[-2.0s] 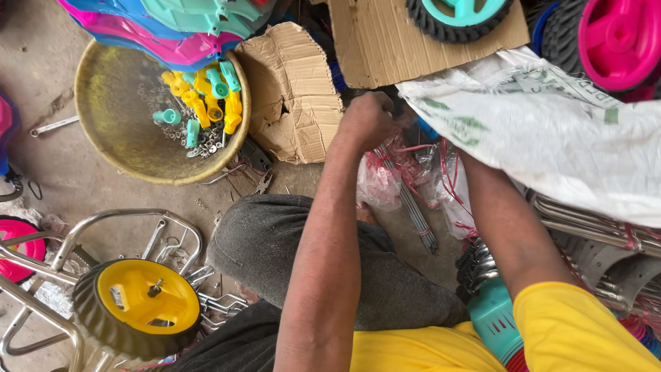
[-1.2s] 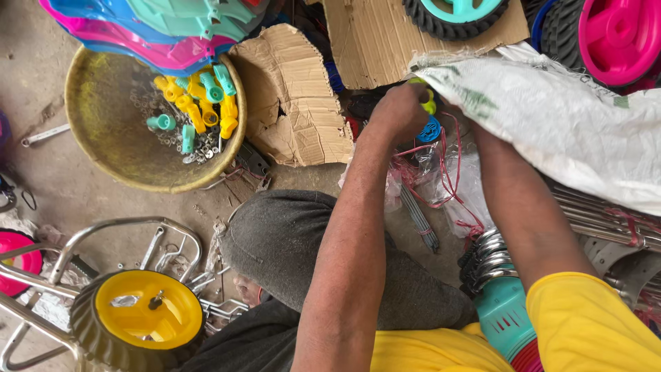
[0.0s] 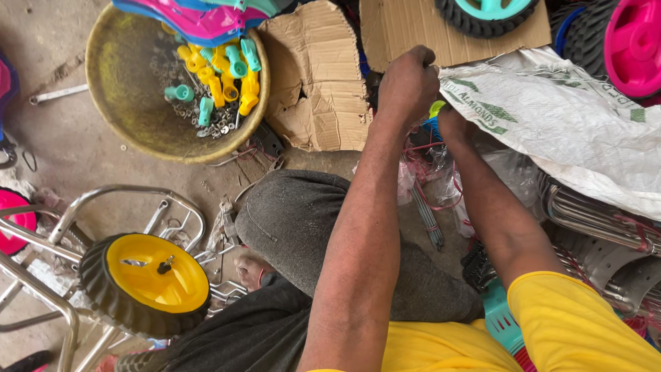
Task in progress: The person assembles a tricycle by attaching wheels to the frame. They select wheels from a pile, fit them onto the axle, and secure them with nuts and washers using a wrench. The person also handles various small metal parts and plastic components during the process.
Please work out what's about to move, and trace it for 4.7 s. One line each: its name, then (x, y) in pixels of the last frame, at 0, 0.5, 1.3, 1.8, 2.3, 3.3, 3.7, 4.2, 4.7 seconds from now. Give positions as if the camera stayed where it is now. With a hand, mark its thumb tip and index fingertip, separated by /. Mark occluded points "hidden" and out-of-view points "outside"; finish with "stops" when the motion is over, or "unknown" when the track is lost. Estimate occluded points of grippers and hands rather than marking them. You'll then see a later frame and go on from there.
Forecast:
white woven sack: (568, 124) (557, 124) (565, 124) (565, 126) (578, 126) (549, 91) stops
chrome tricycle frame: (64, 253) (64, 253) (64, 253) (64, 253) (64, 253) (64, 253) (64, 253) (64, 253) (108, 289)
yellow wheel with black tire: (150, 281) (150, 281) (150, 281) (150, 281) (150, 281) (150, 281) (150, 281) (150, 281) (165, 273)
lime green hub cap: hidden hidden hidden hidden hidden (317, 154) (192, 238) (180, 247) (174, 254)
lime green hub cap: hidden hidden hidden hidden hidden (364, 214) (200, 289) (195, 270) (188, 278)
left hand: (429, 68)/(429, 58) (428, 65)/(427, 52) (433, 67)/(425, 53) (434, 67)/(426, 55) (438, 65)/(432, 53) (298, 156)/(290, 135) (195, 245)/(201, 237) (155, 339)/(174, 322) (137, 277)/(152, 293)
right hand: (447, 101)/(457, 95) (431, 84)/(433, 77) (413, 101)/(411, 97) (455, 108)/(462, 92) (434, 120)/(442, 110) (356, 162)/(313, 128) (185, 255)/(172, 234) (180, 248)/(173, 234) (173, 250)/(170, 238)

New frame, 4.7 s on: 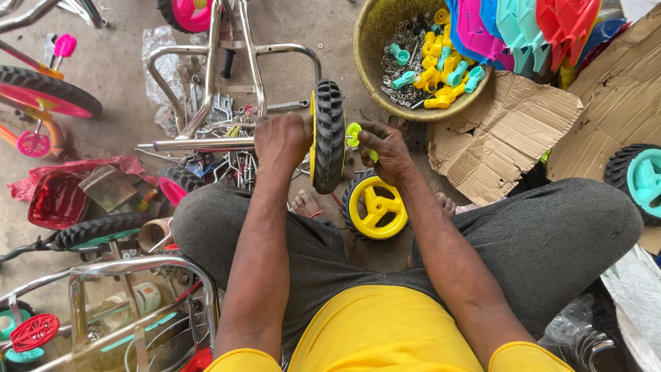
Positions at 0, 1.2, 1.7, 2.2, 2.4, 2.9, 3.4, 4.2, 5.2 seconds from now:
chrome tricycle frame: (229, 98) (230, 94) (228, 86) (237, 78) (234, 79) (233, 89) stops
yellow wheel with black tire: (327, 136) (334, 122) (333, 110) (335, 107) (333, 109) (334, 113) (331, 112) stops
lime green hub cap: (353, 134) (349, 108) stops
lime green hub cap: (373, 156) (386, 141) (399, 173) (410, 200) (414, 210) stops
metal pliers: hidden (372, 162) (372, 162) (374, 146) (380, 135) (392, 134) (411, 120) (429, 118) (416, 115)
left hand: (310, 118)/(297, 136) (304, 91)/(300, 105) (303, 83)/(298, 88) (311, 102)/(307, 110) (312, 96)/(302, 106) (312, 102)/(301, 109) (310, 99)/(298, 109) (302, 91)/(295, 96) (405, 125)/(401, 114)
right hand: (363, 133)/(357, 124) (385, 116)/(375, 125) (403, 162)/(396, 155) (392, 146)/(388, 138) (394, 136)/(389, 126) (385, 157)/(386, 149) (399, 128)/(406, 109) (448, 93)/(433, 102) (456, 135)/(482, 83)

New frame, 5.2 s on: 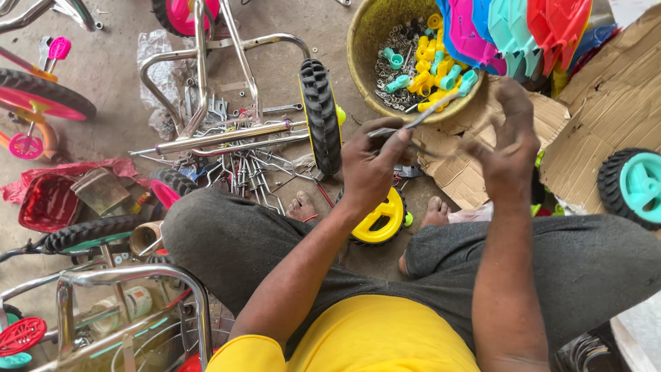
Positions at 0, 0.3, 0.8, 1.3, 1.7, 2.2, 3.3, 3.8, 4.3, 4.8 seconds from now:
metal pliers: (413, 126) (409, 152) (406, 123) (351, 133) (378, 122) (405, 120) (342, 131) (343, 125) (344, 136) (342, 134)
left hand: (402, 136)/(398, 125) (423, 164)/(406, 146) (306, 131)/(304, 118) (303, 129)/(306, 124) (119, 140)/(117, 138) (91, 151)/(114, 143) (117, 151)/(132, 142) stops
right hand: (454, 148)/(481, 96) (393, 158)/(401, 130) (380, 150)/(390, 135) (352, 161)/(360, 123) (362, 156)/(366, 130) (373, 147)/(381, 135) (345, 164)/(346, 131) (351, 157)/(352, 131) (350, 167)/(349, 151) (343, 165)/(344, 142)

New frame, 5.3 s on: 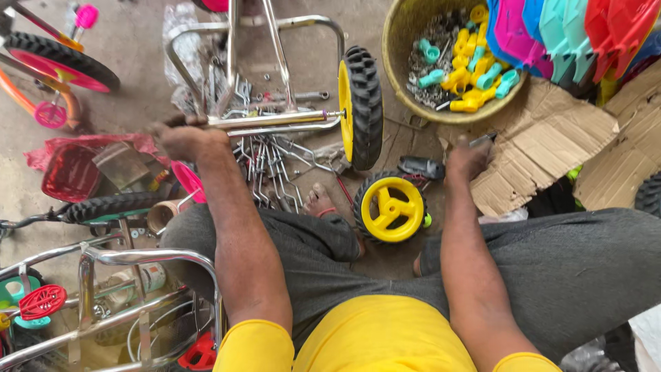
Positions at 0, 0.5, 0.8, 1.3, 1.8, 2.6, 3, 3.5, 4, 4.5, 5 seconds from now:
chrome tricycle frame: (253, 72) (265, 60) (276, 66) (279, 66) (296, 68) (298, 85) (292, 87) (287, 77) (290, 64) (305, 89) (301, 84)
yellow wheel with black tire: (359, 107) (368, 158) (356, 169) (349, 157) (359, 158) (356, 164) (355, 167) (352, 154) (346, 156) (356, 166) (355, 161)
metal pliers: (479, 142) (464, 152) stops
left hand: (145, 132)/(172, 119) (230, 35)/(264, 51) (306, 64)/(321, 84) (300, 59)/(309, 74) (349, 79)/(343, 99) (349, 82)/(352, 98) (341, 93)/(340, 100) (344, 93)/(341, 103) (344, 96)/(335, 87) (359, 125)/(341, 93) (349, 102)/(350, 99)
right hand: (463, 136)/(473, 139) (405, 134)/(408, 120) (379, 155)/(397, 140) (382, 128)/(388, 122) (396, 149)/(397, 154) (367, 177)/(378, 165) (376, 171)/(384, 160) (358, 122)/(367, 117) (357, 88)/(359, 71) (382, 117)/(394, 97) (417, 178)/(419, 172)

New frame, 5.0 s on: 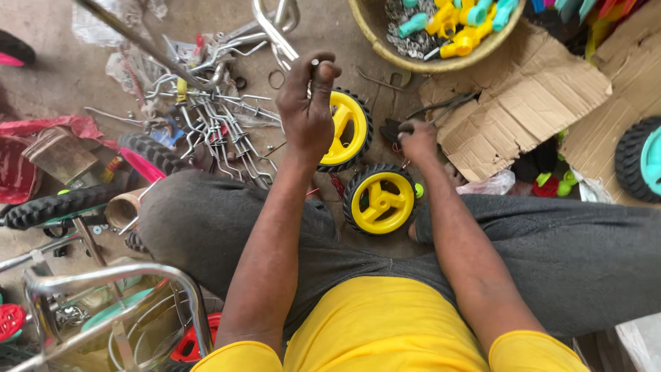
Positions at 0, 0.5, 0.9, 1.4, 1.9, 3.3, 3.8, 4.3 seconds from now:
chrome tricycle frame: (258, 41) (238, 21) (235, 30) (224, 19) (277, 19) (237, 47) (250, 59) (256, 51)
yellow wheel with black tire: (335, 129) (331, 125) (320, 124) (310, 118) (344, 119) (305, 147) (315, 151) (325, 146)
left hand: (329, 68)/(330, 63) (283, 54)/(287, 45) (168, 23)/(204, 41) (115, 2)/(153, 22) (311, 56)/(316, 60) (324, 67)/(320, 63) (329, 70)/(323, 77) (338, 57)/(317, 42)
right hand: (401, 137)/(403, 129) (369, 140)/(365, 114) (358, 130)/(359, 121) (365, 114)/(364, 104) (384, 120)/(387, 116) (301, 69)/(305, 44) (302, 86)/(319, 73) (389, 179)/(388, 158)

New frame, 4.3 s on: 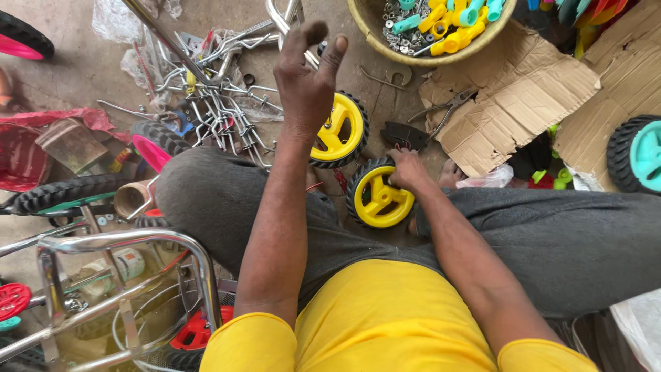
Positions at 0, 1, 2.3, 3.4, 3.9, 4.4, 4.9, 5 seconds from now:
chrome tricycle frame: (268, 36) (273, 37) (204, 19) outside outside stops
yellow wheel with black tire: (333, 129) (335, 139) (313, 153) stops
yellow wheel with black tire: (382, 194) (500, 80) (309, 71) (323, 62) (317, 23) (310, 52) (307, 67) (312, 63)
left hand: (346, 41)/(327, 28) (290, 59)/(310, 33) (261, 50)/(237, 13) outside (231, 25)/outside (250, 61)/(241, 20) (253, 62)/(237, 21) (255, 55)/(236, 17)
right hand: (392, 174)/(390, 153) (540, 84)/(539, 47) outside (353, 10)/outside outside (397, 22)/(392, 3) (346, 32)/outside (345, 45)/outside

